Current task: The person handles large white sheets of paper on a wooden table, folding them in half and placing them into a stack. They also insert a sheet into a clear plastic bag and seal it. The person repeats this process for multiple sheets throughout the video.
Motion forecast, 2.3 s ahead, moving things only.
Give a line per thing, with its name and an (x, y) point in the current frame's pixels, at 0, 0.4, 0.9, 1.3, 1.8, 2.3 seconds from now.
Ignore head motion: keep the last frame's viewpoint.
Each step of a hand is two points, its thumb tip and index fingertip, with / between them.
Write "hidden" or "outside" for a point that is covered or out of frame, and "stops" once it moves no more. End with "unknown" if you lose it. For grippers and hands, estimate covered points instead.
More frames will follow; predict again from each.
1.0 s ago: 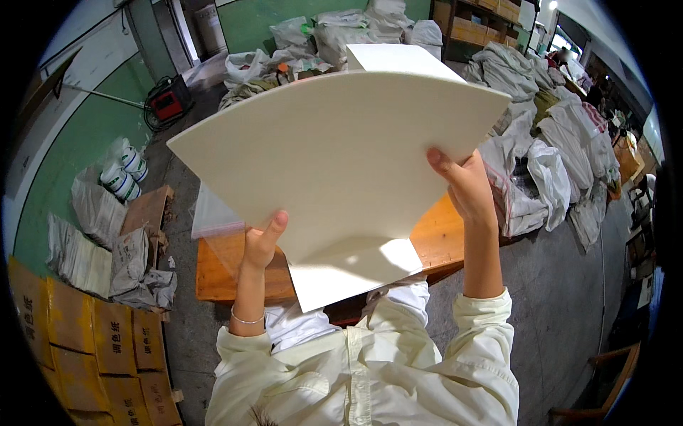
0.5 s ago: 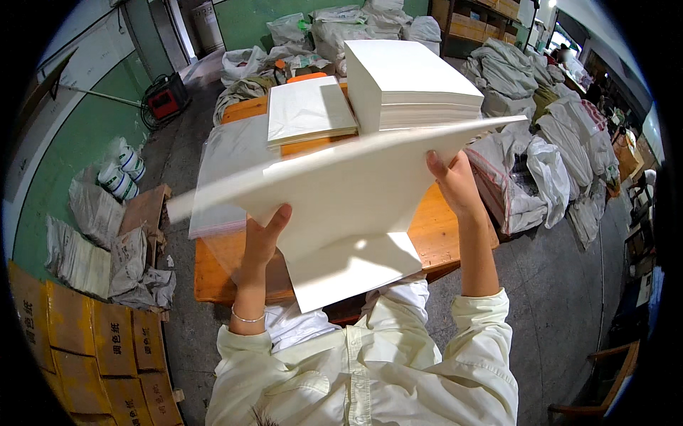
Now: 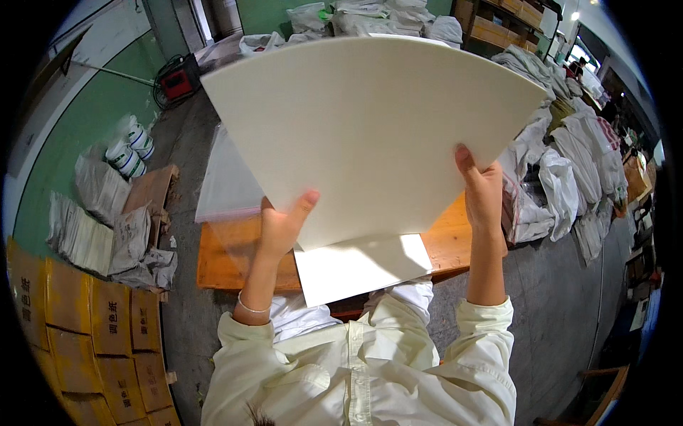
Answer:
thin stack of white paper sheets: (363, 149) (389, 154) (420, 209) (434, 235) (420, 243) (447, 245)
clear plastic bag: (237, 202) (237, 202) (237, 202) (249, 215) (243, 194) (293, 111)
left hand: (315, 194)/(311, 180) (322, 196)/(322, 187) (305, 170)/(305, 155) (261, 300)/(274, 308) (229, 202)/(235, 222) (192, 93)/(212, 85)
right hand: (460, 149)/(451, 148) (494, 147)/(558, 115) (547, 212)/(545, 202) (489, 291)/(482, 287) (476, 298)/(467, 291) (488, 311)/(478, 305)

